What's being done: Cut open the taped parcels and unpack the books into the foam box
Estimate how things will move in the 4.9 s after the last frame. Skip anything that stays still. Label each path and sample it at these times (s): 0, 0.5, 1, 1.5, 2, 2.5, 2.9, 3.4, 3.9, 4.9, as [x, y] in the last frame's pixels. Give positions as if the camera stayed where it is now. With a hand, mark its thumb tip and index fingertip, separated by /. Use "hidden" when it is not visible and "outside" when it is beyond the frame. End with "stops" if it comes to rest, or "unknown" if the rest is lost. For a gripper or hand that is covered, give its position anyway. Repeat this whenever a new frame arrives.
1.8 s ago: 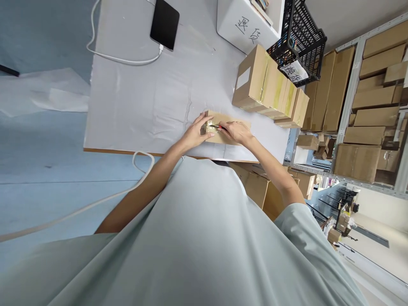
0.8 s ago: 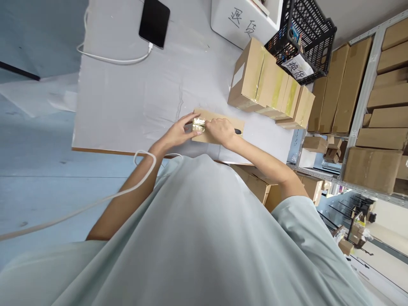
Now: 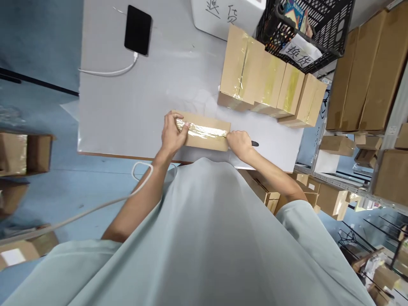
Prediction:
small taped cardboard box: [204, 132] [202, 132] [201, 130] [203, 133] [187, 129] [208, 139] [202, 138] [205, 138] [207, 138] [206, 142]
red and black utility knife: [242, 140] [222, 131] [218, 134] [244, 143] [224, 148] [232, 138] [229, 138] [191, 150] [190, 152] [192, 160]
left hand: [189, 125]/[182, 118] [184, 119]/[185, 113] [185, 119]/[186, 115] [179, 119]/[181, 115] [152, 111]/[155, 111] [187, 132]/[189, 127] [184, 128]/[188, 125] [185, 127]/[192, 125] [187, 130]/[192, 126] [185, 129]/[189, 128]
right hand: [229, 140]/[229, 141] [209, 131]/[208, 132] [207, 130]/[206, 133] [232, 142]/[233, 142] [219, 132]/[222, 138] [226, 135]/[230, 132] [221, 137]/[229, 133] [185, 152]/[187, 139] [183, 153]/[189, 141] [189, 165]/[192, 157]

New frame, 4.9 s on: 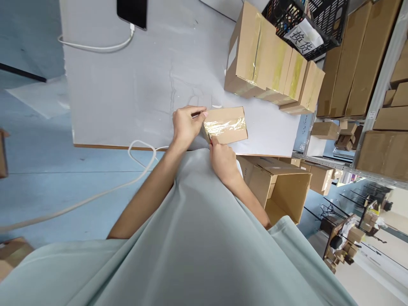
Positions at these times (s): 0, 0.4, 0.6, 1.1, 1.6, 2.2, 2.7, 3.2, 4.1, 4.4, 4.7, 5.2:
small taped cardboard box: [225, 126] [225, 126] [224, 126] [223, 127] [223, 122] [223, 122] [224, 124] [226, 126] [214, 129] [205, 129] [221, 125] [219, 125]
red and black utility knife: [214, 144] [221, 146] [245, 131] [243, 129] [249, 131] [247, 131] [247, 132] [247, 137] [247, 138] [248, 137] [249, 136] [239, 128]
left hand: [205, 113]/[208, 112] [206, 113]/[206, 110] [212, 122]/[206, 107] [214, 131]/[206, 108] [242, 127]/[244, 124] [243, 126]/[245, 124] [245, 125]/[248, 120] [244, 127]/[247, 124] [224, 134]/[224, 119] [200, 134]/[199, 117] [196, 128]/[196, 116] [198, 131]/[198, 117]
right hand: [214, 147]/[212, 141] [222, 146]/[220, 139] [242, 131]/[240, 124] [241, 128]/[238, 124] [247, 131]/[246, 120] [247, 131]/[248, 123] [247, 132]/[249, 125] [249, 139]/[248, 135] [245, 129]/[242, 132] unknown

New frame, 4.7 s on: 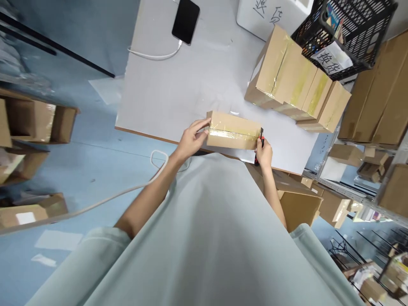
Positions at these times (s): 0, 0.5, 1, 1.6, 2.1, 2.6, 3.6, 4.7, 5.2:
small taped cardboard box: [233, 131] [232, 131] [231, 129] [233, 129] [236, 133] [241, 134] [219, 125] [239, 133] [240, 132]
red and black utility knife: [259, 146] [250, 137] [233, 134] [234, 130] [265, 143] [275, 149] [250, 144] [237, 144] [232, 134]
left hand: [209, 130]/[213, 119] [212, 133]/[215, 120] [212, 133]/[217, 121] [212, 132]/[216, 119] [222, 130]/[223, 120] [235, 131]/[230, 115] [200, 116]/[195, 104] [234, 118]/[235, 116] [234, 117]/[236, 116]
right hand: [258, 138]/[255, 143] [247, 136]/[246, 132] [220, 131]/[222, 130] [221, 127]/[218, 126] [259, 140]/[254, 141] [266, 145]/[260, 143] [251, 134]/[248, 134] [232, 137]/[237, 129] [226, 132]/[230, 123]

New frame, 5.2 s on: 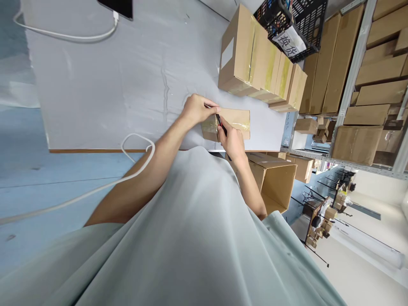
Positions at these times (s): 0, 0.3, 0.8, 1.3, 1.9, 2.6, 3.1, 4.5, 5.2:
small taped cardboard box: [228, 124] [228, 124] [227, 125] [232, 123] [229, 122] [229, 126] [228, 125] [214, 127] [213, 120]
red and black utility knife: [222, 128] [220, 124] [219, 143] [254, 137] [250, 129] [249, 129] [248, 129] [250, 133] [251, 137]
left hand: [219, 109]/[219, 108] [219, 109]/[220, 109] [217, 108]/[219, 108] [244, 124]/[246, 121] [244, 128]/[245, 127] [245, 128]/[245, 127] [245, 130]/[246, 129] [206, 128]/[190, 113] [186, 109]/[187, 109]
right hand: [217, 126]/[217, 116] [215, 124]/[216, 118] [220, 145]/[217, 135] [252, 136]/[251, 130] [247, 128]/[245, 119] [250, 131]/[247, 125] [248, 135]/[245, 130] [244, 130]/[243, 126] [239, 122]/[236, 120]

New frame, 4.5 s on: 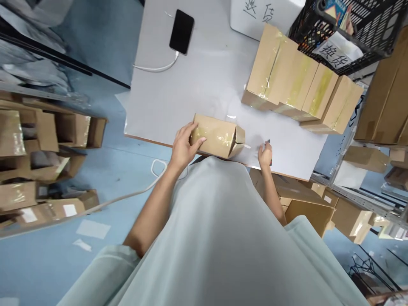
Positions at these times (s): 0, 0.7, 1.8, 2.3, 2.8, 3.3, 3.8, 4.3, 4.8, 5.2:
small taped cardboard box: [217, 138] [224, 131] [223, 130] [231, 135] [229, 132] [228, 136] [228, 136] [225, 128] stops
small peach-colored book: hidden hidden [229, 132] [229, 132] [229, 132] [229, 132] [230, 133] [231, 125] [233, 114] [228, 106]
left hand: [205, 138]/[198, 122] [201, 119]/[205, 119] [208, 154]/[209, 153] [219, 146]/[222, 144] [213, 139]/[217, 131] [235, 133]/[231, 129] [231, 130]/[228, 134] [226, 118]/[222, 121] [206, 123]/[212, 124] [194, 129]/[204, 127]
right hand: [261, 146]/[263, 142] [248, 137]/[248, 135] [234, 134]/[251, 115] [258, 139]/[256, 140] [256, 141]/[261, 131] [235, 146]/[235, 140] [232, 148]/[232, 141] [236, 135]/[231, 135] [244, 110]/[248, 106] [203, 120]/[229, 99]

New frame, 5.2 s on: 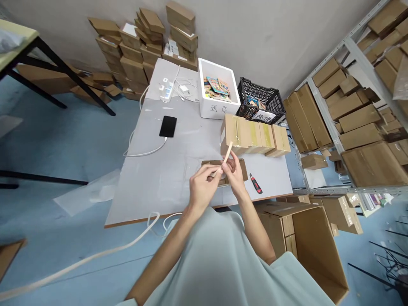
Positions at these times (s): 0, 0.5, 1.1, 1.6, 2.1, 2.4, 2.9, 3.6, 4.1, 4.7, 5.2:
small peach-colored book: [227, 155] [232, 163] [243, 159] [235, 167] [246, 160] [248, 163] [249, 165] [237, 160] [230, 164] [237, 179] [233, 104]
left hand: [221, 169]/[222, 168] [227, 177]/[230, 176] [250, 170]/[248, 168] [238, 169]/[231, 169] [255, 172]/[250, 165] [246, 164]/[240, 165] [264, 176]/[265, 178] [240, 160]/[242, 162] [240, 166]/[233, 161] [239, 176]/[230, 175] [232, 114]/[227, 108]
right hand: [222, 164]/[227, 151] [245, 162]/[220, 158] [253, 160]/[240, 155] [250, 170]/[245, 164] [260, 164]/[251, 164] [266, 164]/[257, 163] [249, 161]/[240, 162] [250, 172]/[245, 168] [252, 174]/[245, 170] [249, 175]/[245, 174] [246, 118]/[245, 114]

